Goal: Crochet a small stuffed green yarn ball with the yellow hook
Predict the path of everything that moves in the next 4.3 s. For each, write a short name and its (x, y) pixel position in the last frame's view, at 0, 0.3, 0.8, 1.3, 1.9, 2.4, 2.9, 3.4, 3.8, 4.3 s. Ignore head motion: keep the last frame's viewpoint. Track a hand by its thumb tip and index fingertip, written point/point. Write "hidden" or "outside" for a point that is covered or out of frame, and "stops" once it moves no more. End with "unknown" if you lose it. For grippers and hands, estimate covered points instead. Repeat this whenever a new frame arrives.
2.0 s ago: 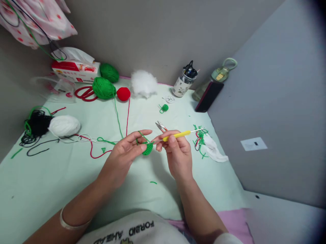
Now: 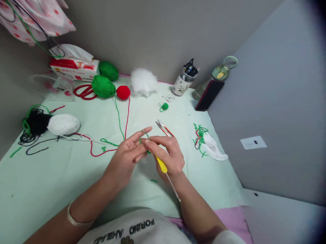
yellow crochet hook: (162, 166) (179, 139) (180, 136) (176, 161) (178, 144) (176, 133) (175, 134) (173, 134) (175, 139) (179, 137)
green crochet piece with working yarn: (146, 146) (147, 146) (148, 147) (148, 147) (150, 146) (145, 152) (153, 147) (149, 144) (150, 147) (149, 148)
left hand: (151, 140)/(152, 128) (148, 140)/(150, 129) (148, 142)/(150, 130) (149, 140)/(152, 129) (152, 143)/(150, 126) (150, 147)/(158, 133) (157, 151)/(158, 129) (154, 147)/(153, 128) (151, 144)/(153, 127) (151, 143)/(152, 129)
right hand: (155, 148)/(147, 144) (169, 137)/(161, 137) (171, 137)/(161, 138) (160, 149)/(152, 145) (162, 141)/(154, 140) (172, 132)/(164, 137) (170, 132)/(163, 135) (169, 132)/(161, 135) (164, 138)/(158, 139) (170, 135)/(163, 137)

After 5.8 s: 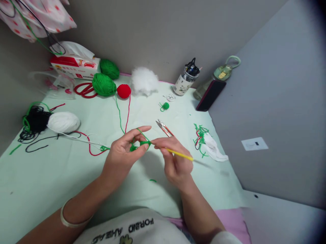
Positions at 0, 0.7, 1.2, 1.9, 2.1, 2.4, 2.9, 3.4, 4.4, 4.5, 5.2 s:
yellow crochet hook: (180, 155) (174, 155) (177, 141) (180, 139) (180, 139) (158, 170) (177, 140) (181, 136) (183, 138) (176, 144) (180, 138)
green crochet piece with working yarn: (145, 144) (147, 145) (151, 148) (147, 147) (147, 147) (139, 147) (150, 148) stops
left hand: (149, 143)/(149, 128) (153, 141)/(152, 127) (152, 143)/(156, 132) (149, 145)/(151, 133) (149, 144)/(151, 132) (152, 144)/(151, 128) (151, 143)/(154, 130) (151, 144)/(153, 131) (150, 141)/(153, 130) (151, 143)/(154, 131) (154, 146)/(157, 133)
right hand: (162, 148)/(153, 144) (155, 146)/(149, 140) (162, 138)/(156, 137) (170, 138)/(160, 139) (169, 139)/(160, 140) (153, 151)/(142, 146) (164, 138)/(156, 138) (165, 136)/(161, 137) (166, 138)/(159, 139) (161, 140)/(155, 139) (165, 138)/(159, 139)

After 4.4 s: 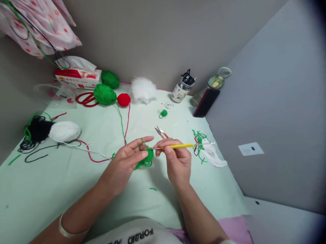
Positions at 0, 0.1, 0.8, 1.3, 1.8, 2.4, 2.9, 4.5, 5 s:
yellow crochet hook: (180, 146) (174, 151) (178, 146) (177, 141) (162, 180) (178, 152) (178, 147) (200, 145) (231, 137)
green crochet piece with working yarn: (148, 156) (148, 154) (148, 156) (149, 157) (145, 153) (149, 156) (148, 157) (196, 152) (233, 143)
left hand: (149, 149)/(152, 138) (150, 150)/(153, 139) (154, 154)/(156, 140) (149, 152)/(152, 141) (150, 152)/(148, 136) (153, 150)/(153, 139) (149, 149)/(152, 145) (93, 124)/(99, 137) unknown
right hand: (165, 146)/(158, 147) (160, 148)/(154, 147) (164, 146)/(158, 147) (170, 140)/(163, 144) (153, 161)/(142, 158) (158, 151)/(151, 148) (165, 145)/(158, 146) (204, 137)/(199, 140) (235, 134)/(241, 134)

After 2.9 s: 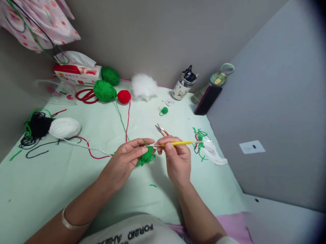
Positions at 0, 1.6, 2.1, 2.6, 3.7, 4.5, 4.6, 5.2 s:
yellow crochet hook: (179, 144) (201, 142) (233, 135) (203, 131) (187, 145) (187, 142) (188, 146) (190, 147)
green crochet piece with working yarn: (148, 154) (197, 149) (234, 140) (194, 140) (163, 153) (150, 148) (149, 148) (149, 145)
left hand: (149, 146)/(152, 141) (93, 120)/(99, 133) unknown
right hand: (166, 142)/(159, 143) (206, 134)/(200, 137) (237, 132)/(242, 131) (204, 128)/(197, 130) (171, 142)/(165, 141) (177, 142)/(168, 143) (174, 145)/(165, 143) (174, 145)/(167, 143)

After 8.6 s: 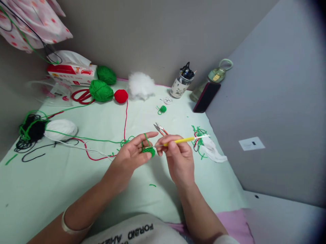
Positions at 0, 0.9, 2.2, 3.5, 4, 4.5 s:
yellow crochet hook: (180, 141) (161, 182) (180, 143) (184, 150) (166, 180) (178, 147)
left hand: (154, 151)/(157, 134) (151, 148)/(148, 128) (151, 145)/(155, 131) (151, 151)/(153, 134) stops
right hand: (169, 141)/(162, 143) (153, 159)/(143, 155) (170, 142)/(162, 141) (168, 150)/(158, 150) (155, 157)/(145, 153) (164, 146)/(156, 145)

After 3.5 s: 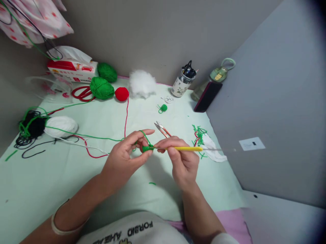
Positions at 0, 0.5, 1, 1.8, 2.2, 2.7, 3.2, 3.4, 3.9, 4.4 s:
yellow crochet hook: (186, 148) (167, 178) (179, 145) (181, 139) (185, 140) (164, 181) (181, 148) (162, 177) (180, 142) (184, 143)
green crochet piece with working yarn: (148, 148) (152, 148) (150, 151) (153, 154) (149, 153) (147, 148) (148, 151) (148, 153) (153, 154) (148, 154)
right hand: (169, 148)/(159, 148) (156, 155)/(146, 151) (165, 144)/(157, 143) (171, 139)/(163, 141) (175, 140)/(165, 143) (154, 159)/(144, 153) (165, 145)/(156, 142) (155, 154)/(147, 149) (168, 141)/(159, 142) (172, 143)/(163, 145)

